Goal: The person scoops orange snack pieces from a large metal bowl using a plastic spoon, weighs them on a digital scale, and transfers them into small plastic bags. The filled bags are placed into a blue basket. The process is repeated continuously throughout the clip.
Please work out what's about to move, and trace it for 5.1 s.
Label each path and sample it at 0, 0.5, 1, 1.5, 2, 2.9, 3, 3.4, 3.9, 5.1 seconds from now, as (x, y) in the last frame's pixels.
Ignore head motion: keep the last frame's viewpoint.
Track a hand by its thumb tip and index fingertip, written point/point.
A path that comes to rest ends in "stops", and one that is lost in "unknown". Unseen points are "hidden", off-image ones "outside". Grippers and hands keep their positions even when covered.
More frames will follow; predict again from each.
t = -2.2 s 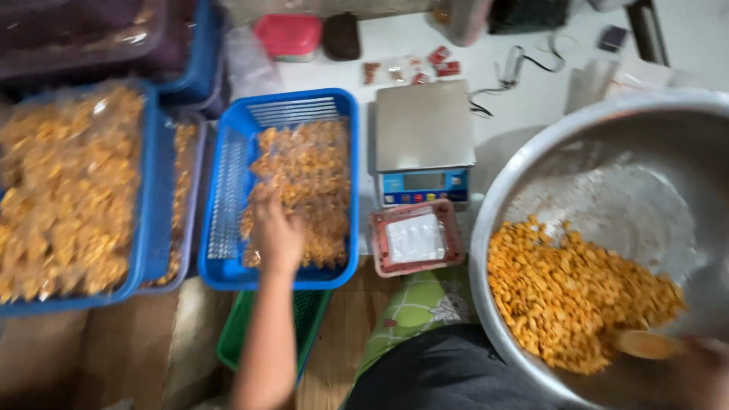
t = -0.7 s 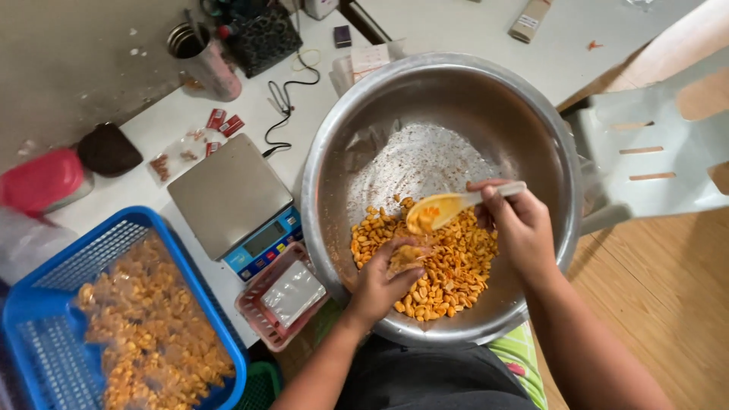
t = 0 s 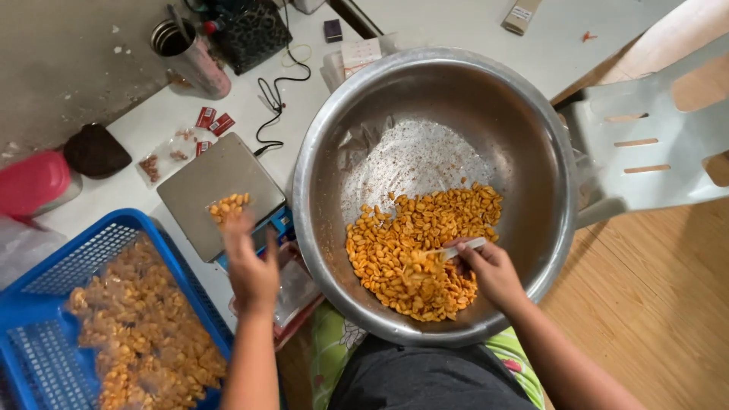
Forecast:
plastic spoon: (442, 256) (430, 227) (428, 201) (434, 205) (479, 203) (470, 192) (459, 197) (444, 276) (435, 227) (443, 200)
small clear snack bag: hidden (292, 286) (372, 265) (394, 254) (203, 196) stops
small clear snack bag: hidden hidden hidden hidden hidden hidden hidden (294, 282) (299, 278) (371, 258)
left hand: (273, 239)/(255, 224) (276, 286)/(278, 276) (399, 268)/(390, 255) (419, 267)/(409, 244) (240, 199)/(232, 191) (160, 239)/(147, 234) (225, 261)/(223, 252) (294, 305)/(289, 286) (299, 273)/(315, 272) (365, 255)/(378, 249)
right hand: (462, 250)/(452, 248) (455, 218)/(445, 213) (455, 188)/(445, 185) (461, 187)/(450, 185) (508, 192)/(496, 190) (501, 192)/(491, 186) (491, 213)/(475, 206) (454, 263)/(441, 269) (456, 213)/(441, 218) (475, 211)/(454, 203)

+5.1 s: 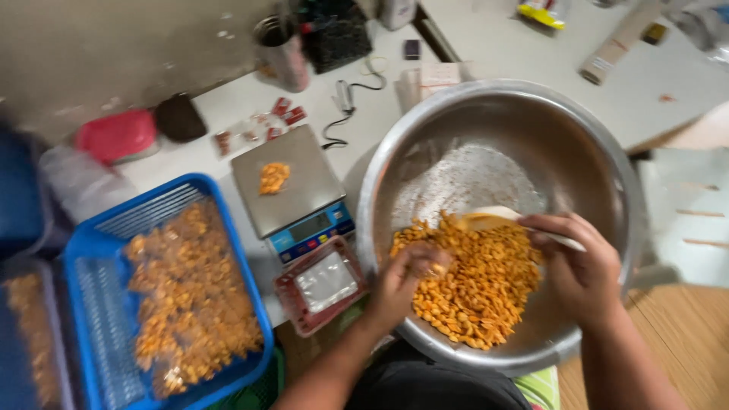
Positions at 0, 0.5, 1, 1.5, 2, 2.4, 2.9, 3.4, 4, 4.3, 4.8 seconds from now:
plastic spoon: (513, 221) (517, 234) (530, 242) (526, 249) (472, 263) (489, 251) (511, 239) (506, 245) (516, 243) (517, 243) (471, 218)
small clear snack bag: (273, 178) (273, 178) (422, 266) (437, 299) (263, 170) (259, 177) (259, 177) (259, 177) (193, 218) (196, 211) hidden
small clear snack bag: (428, 262) (266, 157) (274, 191) (274, 191) (274, 191) (306, 197) (440, 283) (265, 173) (194, 220) (199, 210) hidden
left hand: (421, 258)/(435, 256) (299, 182)/(271, 159) (409, 246)/(420, 238) (429, 262)/(454, 266) (295, 180)/(283, 168) (301, 203)/(290, 184) (448, 295)/(453, 259) (286, 198)/(284, 181) (188, 214)/(177, 207) (200, 218)/(188, 206) (306, 263)/(297, 264)
right hand: (544, 238)/(525, 225) (548, 240)/(534, 229) (564, 246)/(550, 238) (557, 252)/(545, 244) (495, 256)/(485, 263) (518, 251)/(507, 243) (544, 246)/(531, 236) (537, 245)/(528, 239) (546, 240)/(537, 234) (546, 241)/(538, 235) (489, 225)/(480, 219)

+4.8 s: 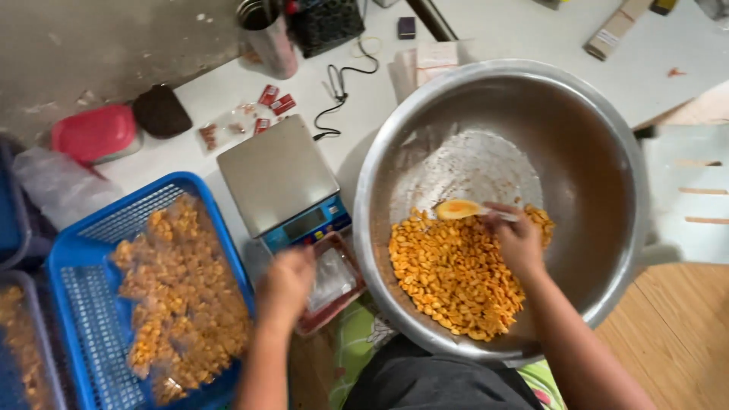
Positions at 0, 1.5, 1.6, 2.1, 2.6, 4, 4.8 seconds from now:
plastic spoon: (472, 210) (483, 236) (484, 236) (460, 225) (474, 267) (499, 211) (551, 222)
small clear snack bag: hidden (450, 268) (450, 267) (409, 239) (277, 192) (277, 192) hidden
small clear snack bag: hidden hidden hidden hidden hidden (439, 273) (275, 161)
left hand: (303, 261)/(294, 263) (464, 276)/(456, 260) (464, 278)/(456, 258) (397, 223)/(402, 224) (311, 251)/(307, 235) (432, 272)/(428, 259) (288, 160)/(292, 156)
right hand: (490, 216)/(481, 210) (508, 232)/(498, 237) (510, 230)/(495, 229) (485, 227)/(472, 229) (493, 253)/(489, 262) (532, 205)/(519, 198) (588, 218)/(573, 212)

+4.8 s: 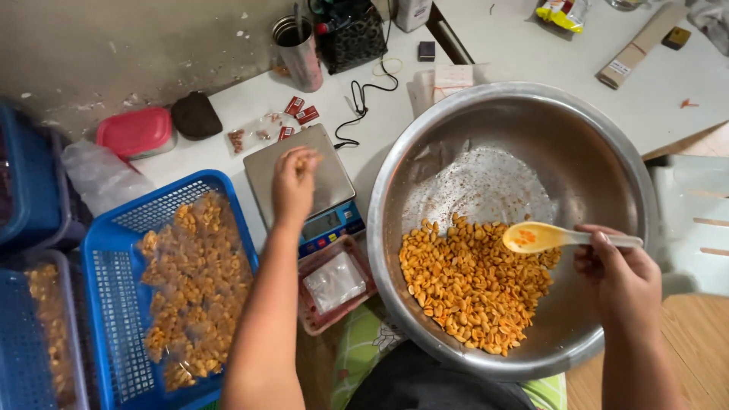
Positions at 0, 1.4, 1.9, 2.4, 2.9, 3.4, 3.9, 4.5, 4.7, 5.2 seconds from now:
plastic spoon: (560, 237) (551, 256) (553, 259) (554, 261) (557, 262) (564, 265) (551, 268) (526, 274) (534, 264) (542, 248)
small clear snack bag: hidden (437, 269) (402, 256) (297, 164) (281, 194) (281, 194) (281, 194) (290, 188) (351, 205) (465, 286)
small clear snack bag: (303, 161) (282, 177) (282, 177) (282, 177) (441, 266) (450, 278) (416, 249) (273, 171) stops
left hand: (312, 165)/(315, 162) (436, 268)/(440, 250) (385, 243)/(400, 244) (314, 177)/(299, 163) (424, 255)/(430, 246) (423, 250)/(444, 252) (392, 232)/(409, 236) (287, 183)/(289, 179) (352, 215)/(365, 217) (473, 302)/(476, 265)
right hand: (596, 234)/(582, 228) (586, 251)/(573, 247) (587, 254)/(575, 250) (586, 256)/(574, 252) (591, 258)/(577, 253) (596, 262)/(583, 257) (578, 265)/(566, 262) (559, 270)/(546, 264) (567, 261)/(553, 255) (580, 245)/(566, 239)

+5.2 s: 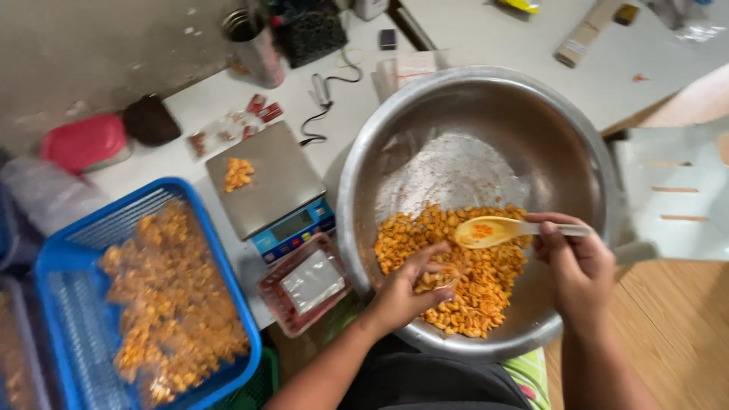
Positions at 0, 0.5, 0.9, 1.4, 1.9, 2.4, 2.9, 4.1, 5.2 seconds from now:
plastic spoon: (510, 230) (513, 237) (503, 235) (502, 227) (507, 231) (514, 230) (516, 280) (456, 246) (465, 248)
small clear snack bag: (439, 274) (250, 190) (236, 192) (236, 192) (236, 192) (141, 234) hidden hidden hidden
small clear snack bag: (238, 174) (238, 174) (347, 200) (432, 272) (245, 185) (148, 233) hidden hidden hidden
small clear snack bag: hidden hidden hidden hidden hidden hidden hidden (427, 267) (254, 197)
left hand: (448, 289)/(449, 252) (284, 195)/(259, 173) (318, 193)/(327, 183) (444, 291)/(436, 232) (270, 195)/(263, 184) (140, 231)/(128, 226) (282, 272)/(282, 274) (438, 288)/(429, 262) (301, 294)/(303, 267)
right hand: (546, 224)/(533, 219) (543, 229)/(533, 225) (537, 234)/(526, 229) (534, 238)/(524, 226) (540, 230)/(528, 223) (544, 228)/(535, 224) (530, 273)/(521, 269) (485, 239)/(469, 236) (487, 241)/(475, 241)

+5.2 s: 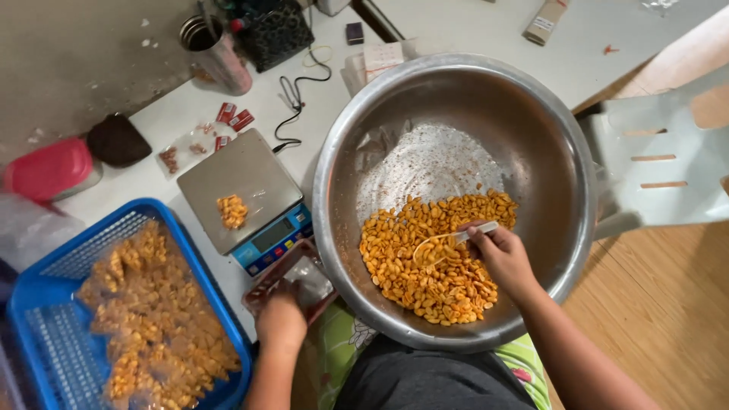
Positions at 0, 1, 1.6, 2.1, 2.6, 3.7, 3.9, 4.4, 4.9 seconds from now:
plastic spoon: (450, 240) (427, 224) (481, 197) (485, 199) (506, 196) (443, 238) (443, 225) (448, 205) (465, 210)
small clear snack bag: (232, 211) (232, 211) (232, 211) (237, 212) (86, 287) hidden hidden hidden hidden
small clear snack bag: (305, 277) (397, 258) (314, 213) (223, 189) stops
small clear snack bag: hidden hidden hidden hidden hidden (289, 259) (366, 270) (402, 262) (353, 248)
left hand: (292, 302)/(292, 274) (418, 273)/(405, 255) (301, 217)/(313, 213) (240, 218)/(237, 214) (121, 292)/(96, 267) (297, 265)/(309, 261) (354, 261)/(373, 276) (410, 274)/(405, 253) (338, 248)/(356, 248)
right hand: (471, 231)/(459, 232) (451, 211)/(437, 212) (514, 184)/(503, 181) (516, 185)/(507, 183) (533, 177)/(522, 179) (462, 224)/(454, 226) (462, 209)/(453, 211) (480, 197)/(464, 191) (498, 217)/(484, 208)

